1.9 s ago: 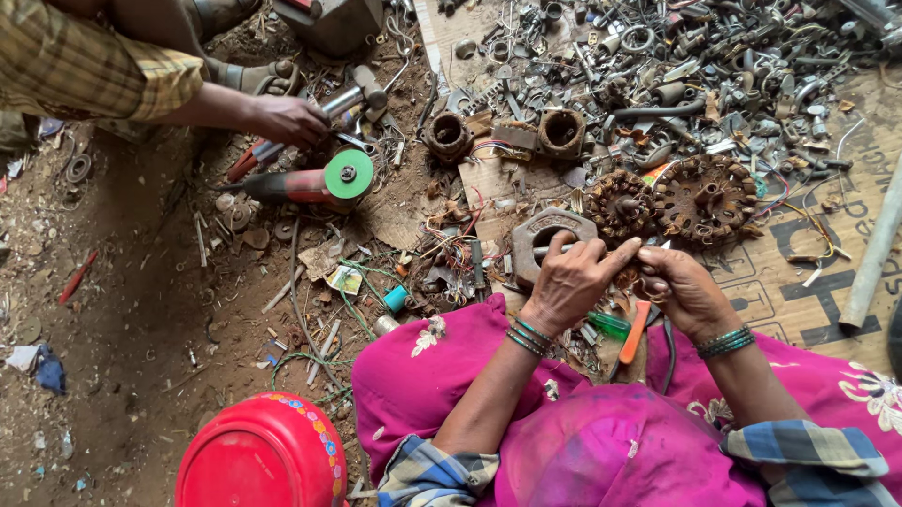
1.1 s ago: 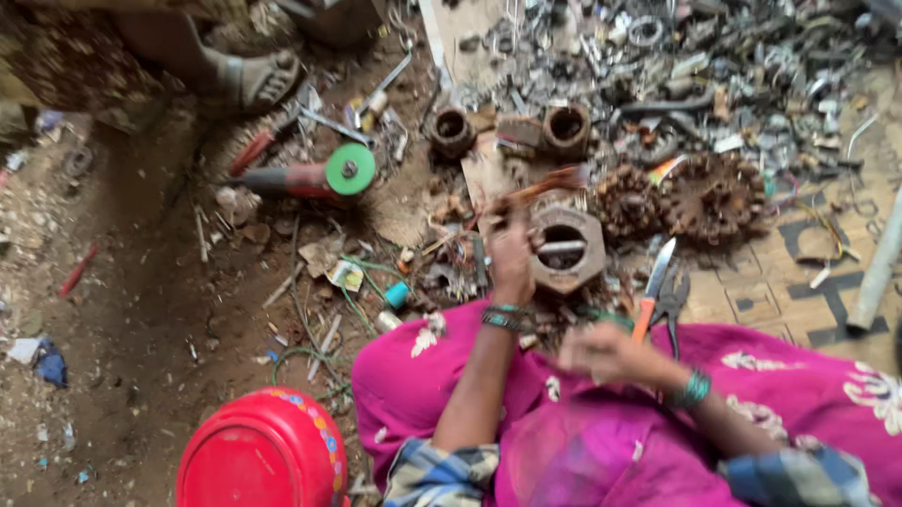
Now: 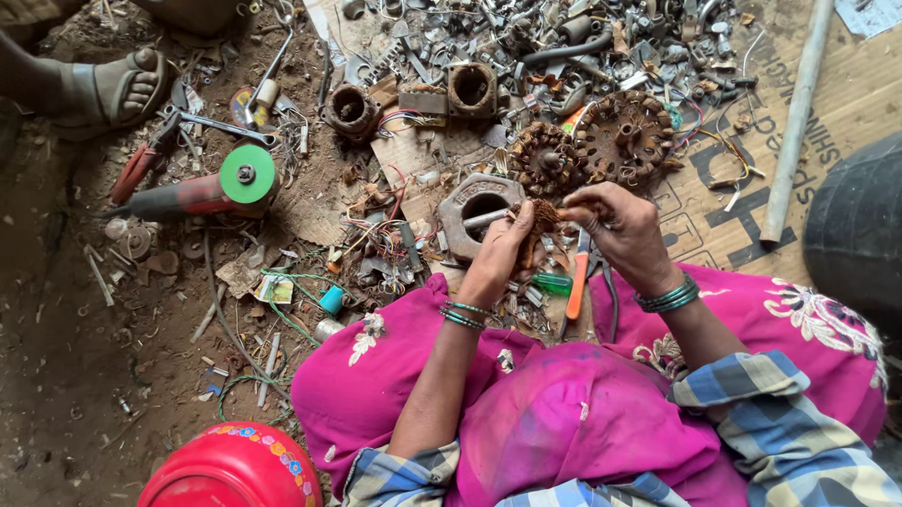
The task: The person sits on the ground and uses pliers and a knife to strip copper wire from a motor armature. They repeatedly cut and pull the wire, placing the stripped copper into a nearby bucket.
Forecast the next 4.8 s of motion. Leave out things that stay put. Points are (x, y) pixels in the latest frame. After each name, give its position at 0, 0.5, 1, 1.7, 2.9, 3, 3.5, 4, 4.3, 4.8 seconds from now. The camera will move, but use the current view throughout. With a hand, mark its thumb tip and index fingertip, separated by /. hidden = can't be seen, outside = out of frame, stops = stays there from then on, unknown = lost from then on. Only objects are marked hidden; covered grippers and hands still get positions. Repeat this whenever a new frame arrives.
copper wire bundle: (543, 218) (555, 232) (540, 224) (548, 229) (542, 224) (546, 224) (561, 234) (563, 213) (549, 221) (548, 232)
left hand: (527, 205)/(542, 242) (531, 214)/(546, 253) (523, 206)/(535, 249) (531, 208)/(557, 238) (529, 211)/(537, 206) (530, 212)/(539, 206) (550, 242)/(546, 226) (552, 218)/(549, 209) (541, 214)/(540, 203) (560, 243)/(552, 225)
right hand: (567, 214)/(572, 197) (579, 206)/(570, 217) (557, 256)/(562, 184) (566, 212)/(575, 211) (572, 206)/(557, 205) (574, 217)/(566, 193) (562, 255)/(568, 232) (574, 212)/(569, 206) (559, 221)/(553, 214) (560, 225)/(567, 218)

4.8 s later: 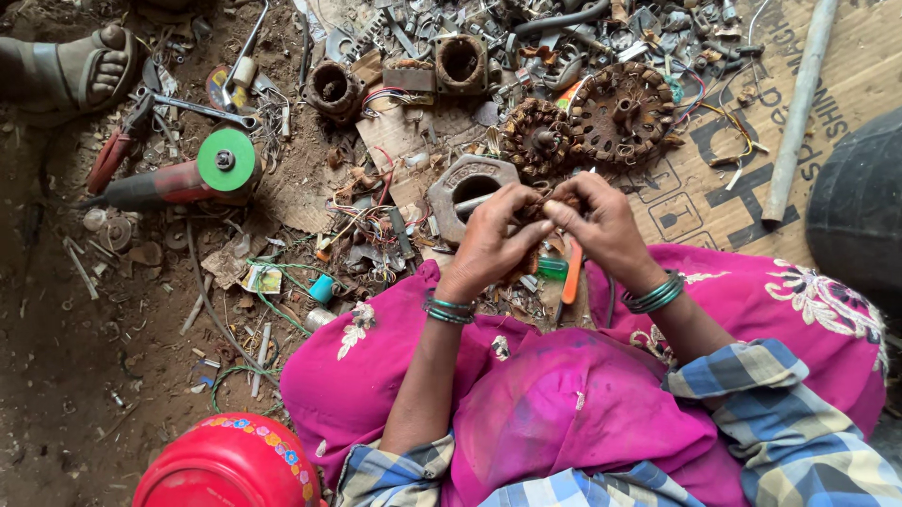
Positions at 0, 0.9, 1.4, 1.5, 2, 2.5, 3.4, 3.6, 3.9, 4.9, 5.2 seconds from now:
copper wire bundle: (537, 214) (548, 223) (538, 234) (538, 232) (558, 200) (551, 200) (556, 205) (553, 212) (546, 207) (519, 195) (533, 192)
left hand: (549, 226)/(541, 207) (540, 201)/(537, 196) (537, 216)/(533, 191) (536, 210)/(532, 188) (549, 225)/(529, 170) (546, 222)/(538, 167) (565, 220)/(549, 198) (556, 216)/(545, 195) (539, 210)/(533, 192) (451, 165)/(467, 138) (534, 196)/(493, 140)
right hand: (549, 207)/(555, 199) (579, 186)/(571, 184) (564, 215)/(548, 221) (563, 220)/(548, 218) (560, 203)/(562, 197) (551, 219)/(559, 210) (578, 182)/(560, 172) (564, 194)/(550, 183) (556, 195)/(544, 185) (540, 209)/(538, 185) (539, 208)/(541, 194)

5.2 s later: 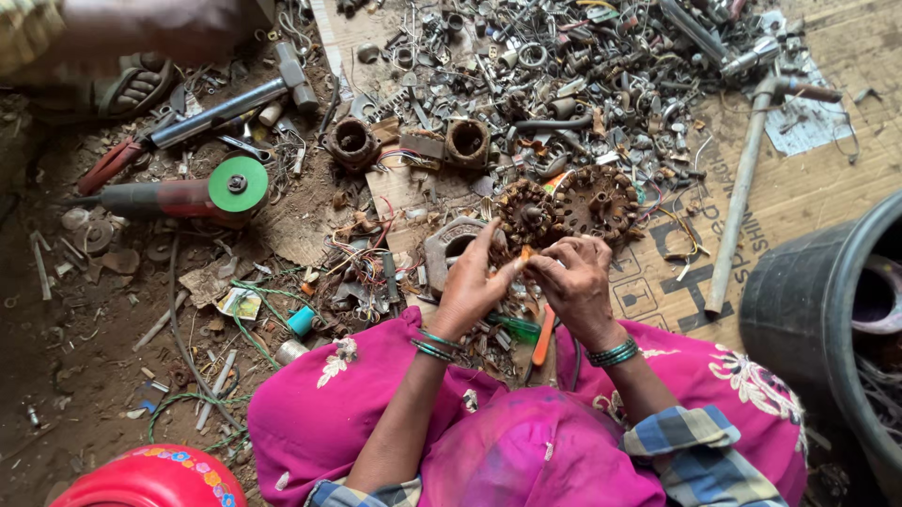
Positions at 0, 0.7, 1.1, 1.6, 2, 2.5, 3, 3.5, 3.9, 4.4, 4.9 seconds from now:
copper wire bundle: (523, 258) (586, 311) (519, 231) (563, 295) (557, 287) (542, 261) (545, 251) (535, 248) (525, 252) (508, 258) (508, 273)
left hand: (524, 261)/(495, 209) (552, 311)/(561, 260) (501, 235)/(487, 214) (558, 300)/(555, 270) (546, 288)/(537, 255) (527, 280)/(534, 238) (538, 273)/(516, 210) (533, 257)/(463, 213) (503, 253)/(476, 237) (517, 244)/(522, 252) (504, 238)/(510, 261)
right hand: (527, 272)/(530, 260) (577, 308)/(568, 300) (532, 282)/(522, 285) (571, 253)/(573, 260) (571, 263)/(566, 259) (531, 286)/(531, 280) (564, 259)/(558, 262) (557, 273)/(547, 269) (545, 280)/(533, 276) (554, 272)/(540, 275) (564, 256)/(554, 260)

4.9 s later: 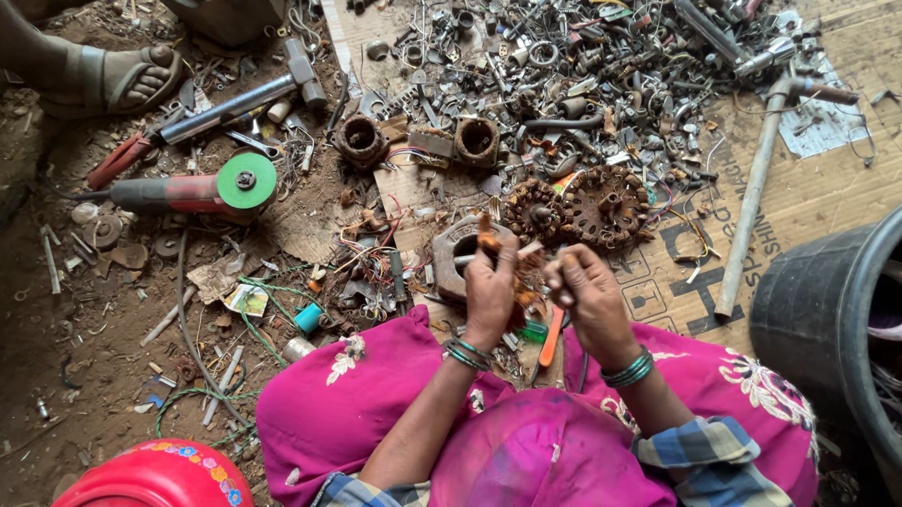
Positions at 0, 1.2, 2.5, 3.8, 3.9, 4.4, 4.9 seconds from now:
copper wire bundle: (513, 275) (547, 290) (537, 274) (522, 265) (521, 265) (516, 275) (522, 279)
left hand: (509, 240)/(515, 263) (536, 267)/(545, 301) (545, 267)/(541, 274) (512, 243)/(515, 264) (511, 243)/(514, 262) (511, 246)/(511, 272) (522, 254)/(517, 279)
right hand: (570, 258)/(559, 262) (581, 255)/(575, 262) (557, 285)/(560, 314) (532, 309)/(517, 288) (529, 316)/(512, 290) (529, 316)/(521, 291) (525, 301)/(528, 285)

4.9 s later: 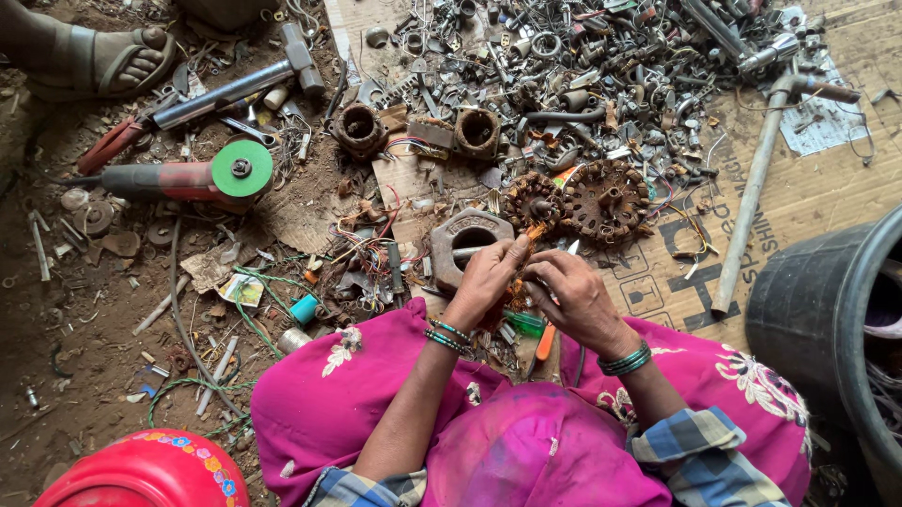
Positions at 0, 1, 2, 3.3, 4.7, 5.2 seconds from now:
copper wire bundle: (523, 263) (525, 260) (529, 267) (529, 259) (547, 260) (538, 254)
left hand: (524, 239)/(517, 264) (521, 242)/(522, 264) (533, 250)/(530, 265) (522, 237)/(527, 249) (545, 254)/(551, 258) (523, 252)/(541, 246)
right hand: (526, 286)/(529, 270) (527, 283)/(529, 266) (541, 272)/(539, 259) (564, 258)/(557, 250) (600, 236)/(595, 230) (605, 237)/(597, 235)

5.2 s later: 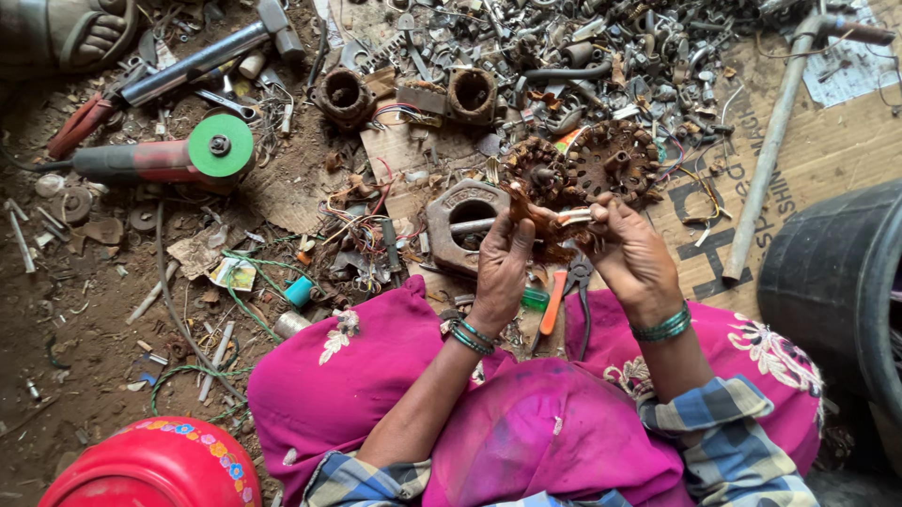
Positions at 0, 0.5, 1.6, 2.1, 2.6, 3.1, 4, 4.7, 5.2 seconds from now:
copper wire bundle: (543, 225) (504, 220) (538, 217) (573, 228) (542, 220) (541, 219) (529, 210) (503, 240) (498, 247)
orange-handled knife: (558, 283) (558, 283) (558, 283) (558, 283) (558, 283) (558, 283) (558, 283) (579, 264) (616, 285)
left hand: (526, 225)/(546, 217) (491, 195)/(509, 197) (550, 240)/(555, 225) (570, 269)/(579, 220) (555, 234)/(559, 213) (536, 218)/(554, 204) (512, 199)/(530, 190) (473, 231)/(483, 222) (481, 237)/(487, 223)
right hand: (615, 204)/(606, 201) (564, 222)/(558, 212) (550, 240)/(554, 231) (597, 223)/(574, 233) (605, 205)/(576, 219) (566, 221)/(553, 219) (602, 205)/(599, 193) (560, 297)/(578, 259) (621, 284)/(617, 285)

